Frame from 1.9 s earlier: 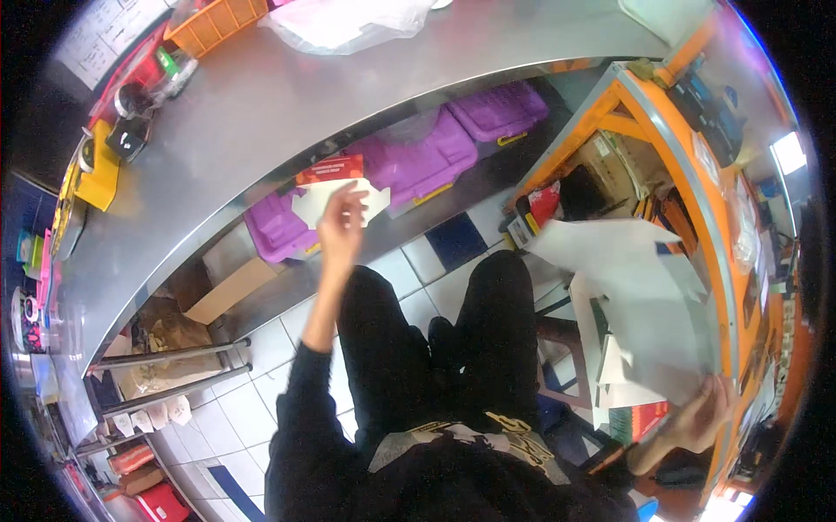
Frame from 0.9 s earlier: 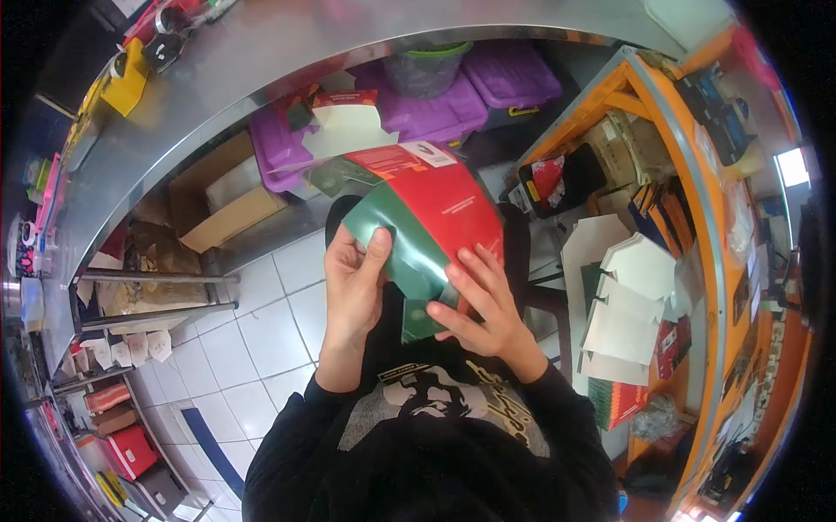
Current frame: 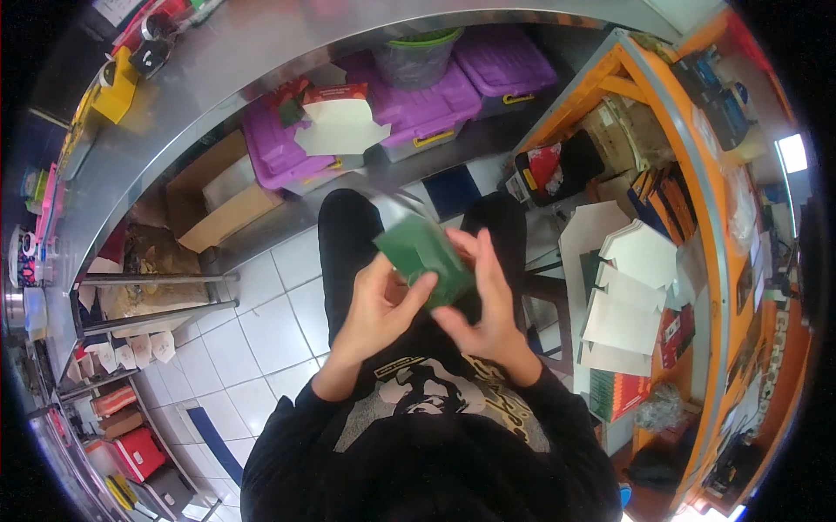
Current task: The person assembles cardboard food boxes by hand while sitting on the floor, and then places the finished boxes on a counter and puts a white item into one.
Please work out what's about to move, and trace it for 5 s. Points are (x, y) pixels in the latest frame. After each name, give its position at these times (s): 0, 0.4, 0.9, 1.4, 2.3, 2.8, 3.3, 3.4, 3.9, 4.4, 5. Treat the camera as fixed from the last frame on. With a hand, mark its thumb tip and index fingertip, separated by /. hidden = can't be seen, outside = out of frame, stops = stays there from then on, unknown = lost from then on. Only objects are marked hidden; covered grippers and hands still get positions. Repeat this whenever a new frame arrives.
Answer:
red and green cardboard food box: (421, 254) (443, 308) (432, 310) (470, 230) (422, 282) (419, 281) (398, 205) (388, 217) (387, 222) (402, 245) (402, 231)
left hand: (428, 281)/(424, 244) (438, 364)/(450, 345) (418, 324)/(420, 296) (393, 312)/(418, 283) (442, 306)/(448, 310) (444, 289)/(451, 276) (411, 241)/(394, 213) (401, 232)/(375, 199) (413, 256)/(385, 219) (424, 265)/(401, 225) (443, 282)/(438, 250)
right hand: (449, 293)/(464, 237) (443, 314)/(437, 286) (434, 365)/(425, 311) (572, 226)/(561, 203) (486, 313)/(487, 298) (441, 286)/(436, 269) (419, 279)/(431, 254) (427, 283)/(438, 269) (441, 272)/(433, 252) (464, 289)/(449, 271) (450, 270)/(456, 222)

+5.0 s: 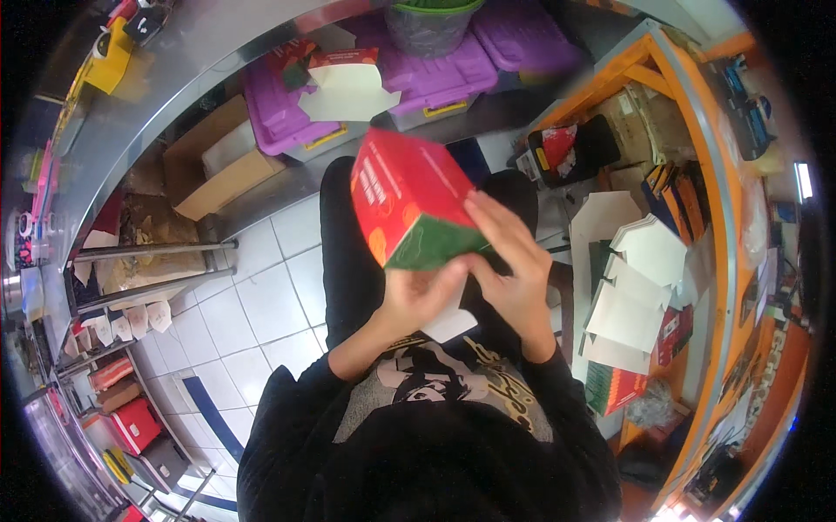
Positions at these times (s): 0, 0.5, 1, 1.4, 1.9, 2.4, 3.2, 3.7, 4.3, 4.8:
red and green cardboard food box: (411, 209) (395, 208) (390, 218) (350, 138) (316, 85) (303, 88) (315, 77) (331, 69) stops
red and green cardboard food box: hidden hidden hidden hidden (631, 295) (631, 295) (630, 300) (648, 296) (483, 226) (436, 192)
left hand: (453, 267)/(450, 233) (465, 272)/(466, 237) (337, 175)/(339, 155) (285, 111)/(304, 109) (272, 80)/(286, 82) (265, 81)/(269, 91) (273, 94)/(298, 118) (325, 121)/(336, 117) (422, 155)/(469, 163) (433, 196)/(442, 163)
right hand: (461, 255)/(472, 204) (482, 247)/(476, 203) (439, 196)/(441, 175) (419, 99)/(452, 73) (647, 289)/(661, 283) (641, 382)/(644, 402) (626, 364)/(634, 370) (677, 375)/(682, 381) (489, 306)/(480, 284) (452, 314)/(463, 276)

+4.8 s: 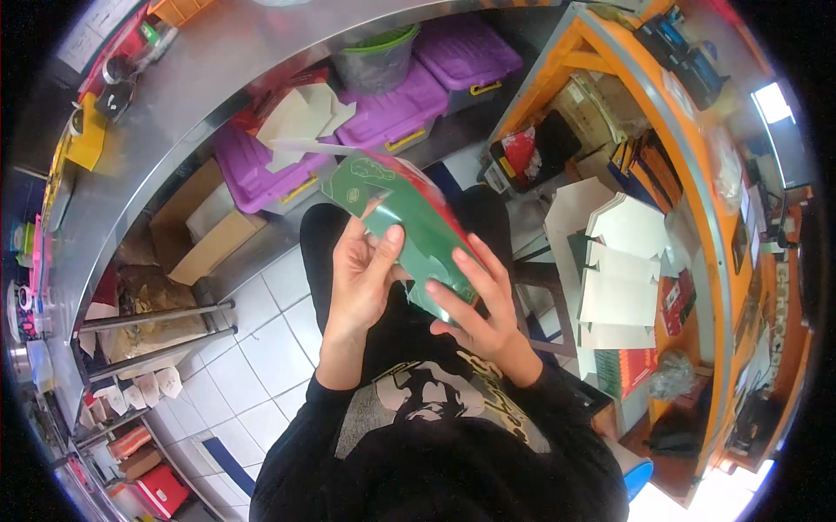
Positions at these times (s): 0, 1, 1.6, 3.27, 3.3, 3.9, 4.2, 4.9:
red and green cardboard food box: (398, 222) (429, 291) (443, 309) (420, 236) (422, 222) (391, 271) (412, 289) (418, 265)
left hand: (388, 227)/(393, 195) (430, 353)/(439, 338) (437, 363)/(452, 351) (386, 313)/(396, 248) (380, 321)/(389, 244) (431, 311)/(432, 298) (425, 314)/(428, 308) (410, 269)/(412, 252)
right hand: (430, 332)/(430, 294) (445, 283)/(435, 249) (457, 322)/(464, 301) (457, 280)/(463, 242) (479, 253)/(481, 220) (442, 275)/(436, 251) (471, 313)/(473, 297) (433, 275)/(431, 245)

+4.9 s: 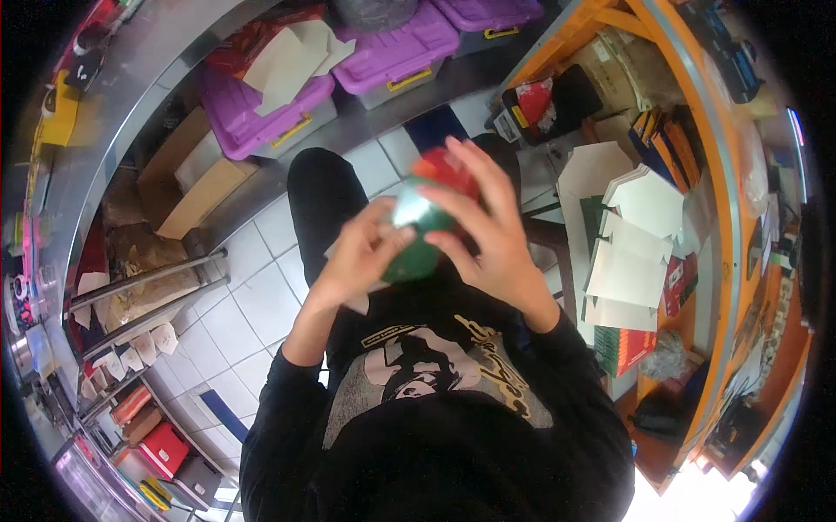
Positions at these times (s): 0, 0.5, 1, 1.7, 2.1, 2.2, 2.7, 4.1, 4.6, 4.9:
red and green cardboard food box: (418, 222) (364, 185) (365, 193) (363, 191) (377, 178) (368, 202) (372, 193) (299, 53) stops
red and green cardboard food box: hidden hidden hidden hidden hidden hidden (642, 229) (636, 264) (589, 220) (456, 209)
left hand: (408, 228)/(411, 207) (333, 174)/(326, 148) (384, 220)/(351, 175) (416, 234)/(416, 219) (405, 240)/(391, 210) (308, 225)/(279, 187) (285, 173)/(295, 128) (304, 177)/(285, 163) (422, 183)/(476, 163) (363, 184)/(383, 169)
right hand: (435, 238)/(435, 205) (423, 252)/(430, 233) (431, 248)/(415, 225) (428, 233)/(423, 183) (453, 202)/(447, 164) (448, 205)/(440, 164) (435, 152)/(437, 112) (649, 325)/(653, 332) (583, 338)/(600, 318) (427, 316)/(404, 305)

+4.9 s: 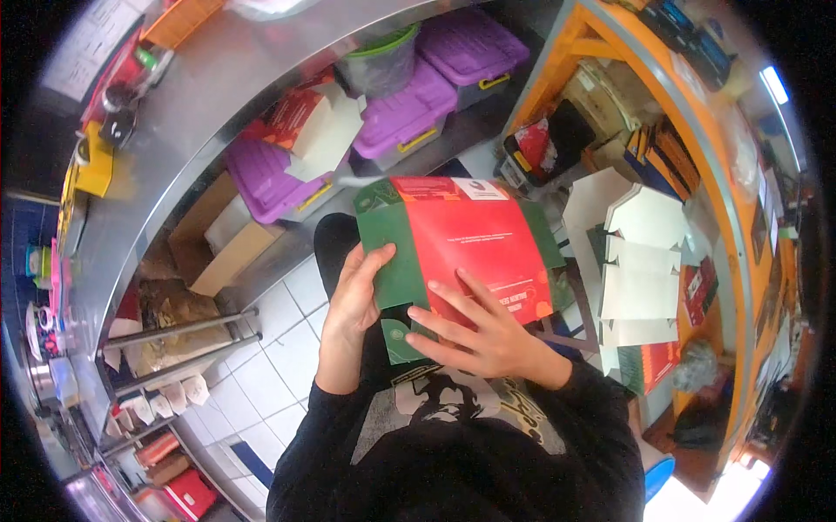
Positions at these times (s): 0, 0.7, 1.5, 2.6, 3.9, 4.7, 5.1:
red and green cardboard food box: (457, 254) (367, 256) (436, 291) (423, 307) (422, 301) (375, 251) (356, 266)
left hand: (381, 242)/(398, 228) (377, 255)/(392, 236) (450, 341)/(457, 324) (426, 320)/(422, 291) (443, 312)/(446, 312) (382, 256)/(385, 242) (364, 257)/(356, 231)
right hand: (446, 349)/(424, 340) (444, 330)/(428, 313) (461, 286)/(447, 261) (449, 359)/(434, 304) (491, 302)/(491, 283) (419, 307)/(422, 280) (432, 304)/(432, 288)

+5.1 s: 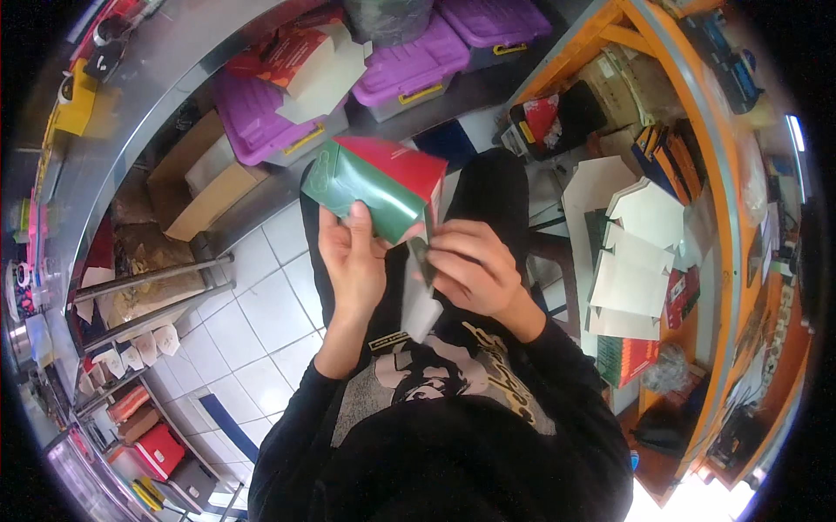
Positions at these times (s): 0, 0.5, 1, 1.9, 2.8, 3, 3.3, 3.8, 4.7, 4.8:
red and green cardboard food box: (381, 202) (375, 230) (370, 199) (358, 217) (260, 107) (251, 114) (240, 109) stops
red and green cardboard food box: hidden hidden hidden (635, 257) (635, 257) (635, 257) (635, 257) (647, 269) (394, 226) (402, 219)
left hand: (359, 205)/(352, 174) (407, 248)/(396, 216) (430, 258)/(416, 229) (309, 218)/(284, 173) (225, 125)/(241, 124) (210, 152)/(224, 148) (256, 193)/(263, 186) (315, 181)/(302, 164) (355, 209)/(368, 201) (357, 207)/(378, 202)
right hand: (429, 266)/(434, 248) (434, 261)/(433, 236) (445, 246)/(436, 201) (422, 220)/(417, 177) (645, 328)/(647, 339) (644, 326)/(644, 335) (646, 319)/(649, 339) (693, 338)/(690, 344) (426, 313)/(407, 308) (426, 306)/(404, 293)

